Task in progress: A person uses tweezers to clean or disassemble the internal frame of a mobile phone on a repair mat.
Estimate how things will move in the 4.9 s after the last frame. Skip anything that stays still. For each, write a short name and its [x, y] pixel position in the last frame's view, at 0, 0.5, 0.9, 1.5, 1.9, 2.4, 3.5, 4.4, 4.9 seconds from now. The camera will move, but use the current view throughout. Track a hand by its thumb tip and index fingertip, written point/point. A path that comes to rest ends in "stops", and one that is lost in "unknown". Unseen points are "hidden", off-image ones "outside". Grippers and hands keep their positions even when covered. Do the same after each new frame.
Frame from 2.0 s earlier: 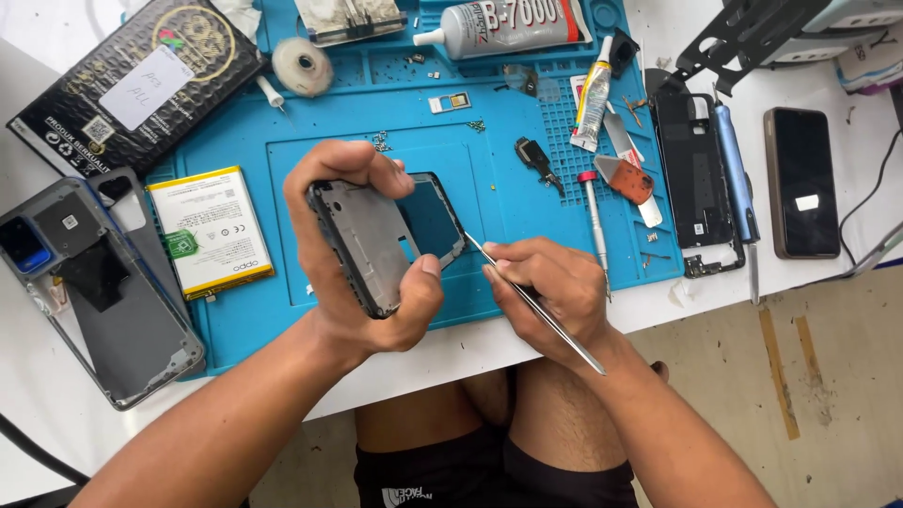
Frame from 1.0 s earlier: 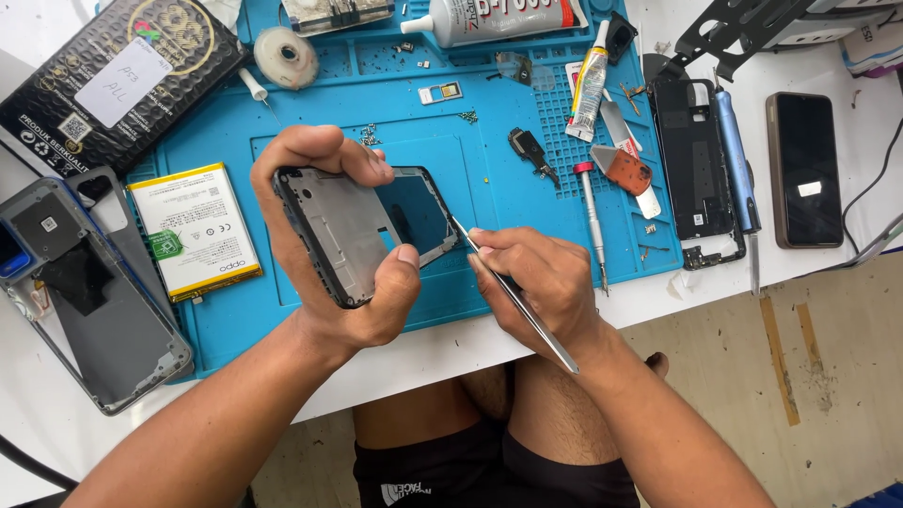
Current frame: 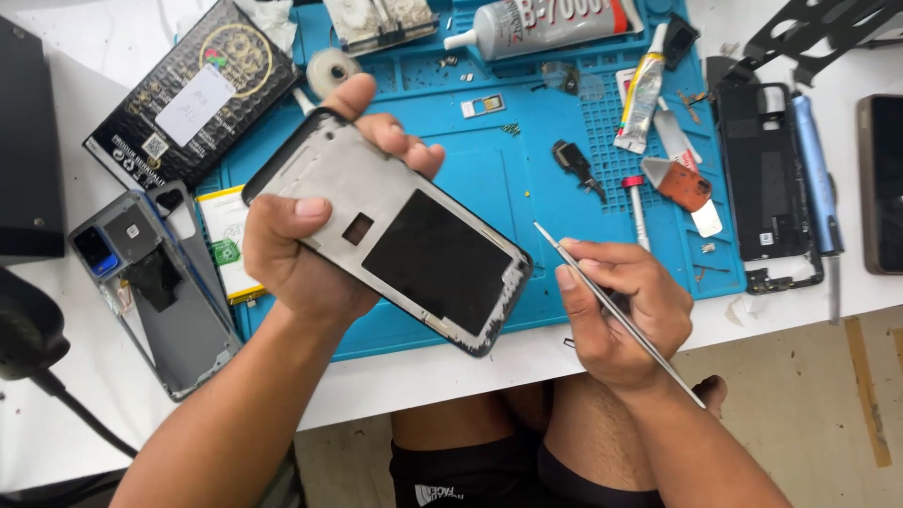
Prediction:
silver and black phone frame: [388, 231] [388, 246] [392, 248] [395, 248] [396, 249] [395, 249] [420, 253] stops
metal tweezers: [619, 315] [615, 310] [618, 313] [618, 313] [615, 312] [615, 314] [594, 323] [581, 318] [581, 319]
left hand: [315, 212]/[368, 94] [309, 205]/[382, 97] [315, 210]/[389, 97] [321, 211]/[394, 101] [321, 213]/[393, 102] [324, 212]/[394, 106] [430, 281]/[402, 152] [420, 266]/[389, 150] [423, 269]/[392, 154]
right hand: [566, 268]/[585, 275] [561, 264]/[584, 268] [563, 264]/[586, 269] [562, 266]/[585, 271] [560, 265]/[582, 270] [559, 267]/[582, 271] [537, 281]/[551, 279] [520, 283]/[537, 278] [522, 284]/[536, 284]

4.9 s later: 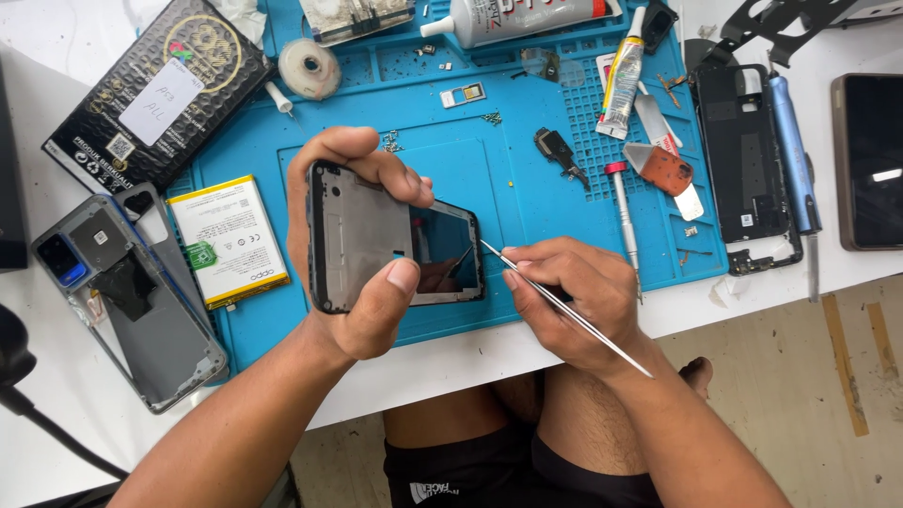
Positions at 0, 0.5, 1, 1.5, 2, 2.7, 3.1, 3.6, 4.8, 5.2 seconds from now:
silver and black phone frame: [394, 243] [401, 255] [400, 261] [401, 258] [403, 260] [399, 256] [399, 257] [398, 261] [430, 261] [416, 268]
metal tweezers: [566, 308] [543, 317] [549, 313] [546, 303] [553, 310] [547, 311] [550, 303] [541, 296] [547, 301] [548, 306]
left hand: [400, 262]/[364, 145] [414, 276]/[376, 162] [420, 285]/[380, 173] [420, 280]/[376, 168] [422, 286]/[378, 173] [416, 279]/[376, 168] [416, 284]/[376, 171] [418, 284]/[377, 169] [447, 279]/[392, 176] [443, 302]/[375, 174]
right hand: [506, 275]/[520, 274] [495, 271]/[510, 281] [498, 272]/[511, 282] [498, 264]/[509, 270] [500, 271]/[516, 281] [497, 270]/[513, 281] [496, 265]/[507, 269] [492, 260]/[502, 261] [517, 261]/[524, 262] [517, 259]/[523, 271]

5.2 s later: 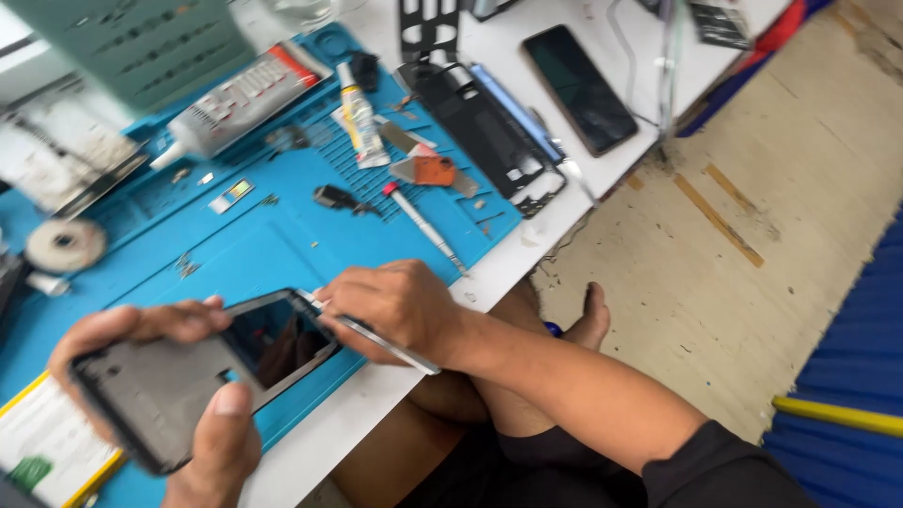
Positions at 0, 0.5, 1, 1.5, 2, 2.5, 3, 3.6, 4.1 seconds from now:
silver and black phone frame: [206, 375] [203, 376] [201, 377] [172, 396] [161, 399] [155, 414] [150, 414] [170, 405] [164, 403]
right hand: [320, 312]/[336, 317] [323, 314]/[336, 320] [321, 316]/[338, 325] [309, 329]/[321, 324] [306, 338]/[319, 329] [320, 331]/[333, 325] [321, 333]/[329, 325] [311, 330]/[325, 327] [323, 333]/[333, 326]

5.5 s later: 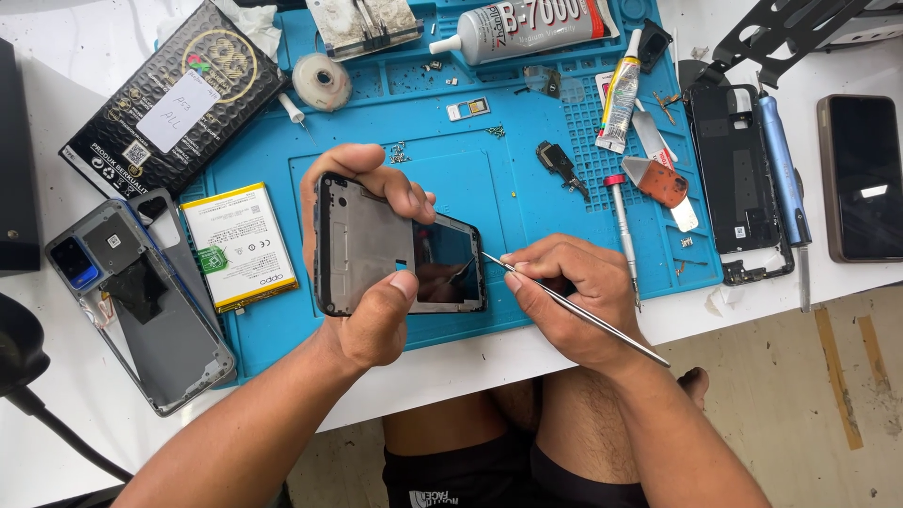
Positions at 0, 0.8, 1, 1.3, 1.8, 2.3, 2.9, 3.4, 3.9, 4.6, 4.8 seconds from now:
metal tweezers: [576, 309] [579, 309] [580, 309] [579, 311] [571, 323] [555, 331] [556, 323] [570, 323] [567, 322] [543, 325] [543, 326]
left hand: [402, 271]/[374, 161] [410, 279]/[382, 168] [411, 277]/[382, 168] [414, 283]/[386, 172] [418, 290]/[389, 176] [417, 285]/[386, 177] [392, 250]/[371, 153] [407, 284]/[387, 172] [398, 267]/[375, 160] [399, 275]/[383, 166] [401, 277]/[384, 166]

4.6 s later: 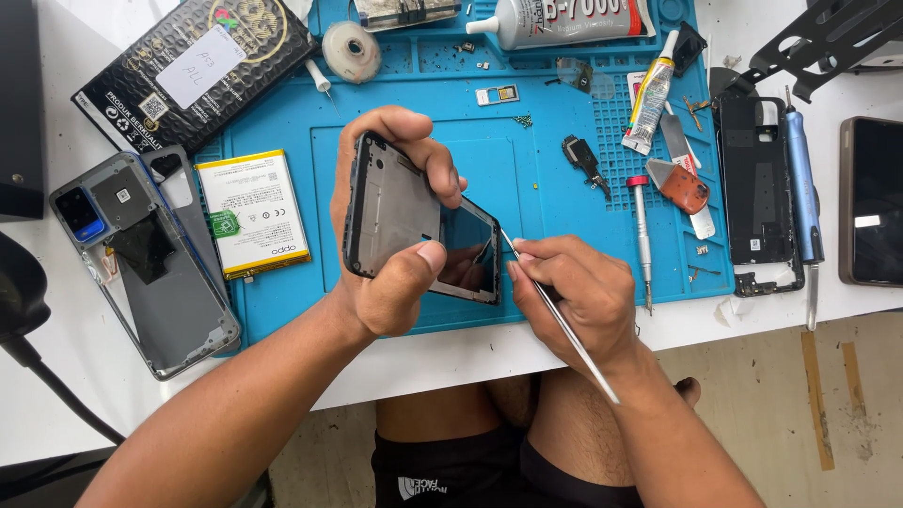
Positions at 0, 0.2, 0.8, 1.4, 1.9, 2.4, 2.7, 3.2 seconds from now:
silver and black phone frame: [425, 224] [426, 227] [428, 224] [414, 217] [411, 217] stops
metal tweezers: [559, 316] [559, 317] [554, 323] [606, 340] [596, 320] [592, 334] [588, 334] [569, 343]
left hand: [433, 247]/[423, 134] [436, 249]/[424, 134] [426, 236]/[417, 146] [405, 175]/[408, 100] [378, 172]/[412, 94] [372, 195]/[415, 101] [380, 211]/[419, 103] [401, 231]/[412, 102]
right hand: [511, 263]/[522, 275] [512, 267]/[523, 275] [510, 266]/[520, 276] [532, 291]/[549, 293] [541, 300]/[553, 290] [528, 310]/[543, 305] [523, 311]/[539, 304] [516, 309]/[515, 314]

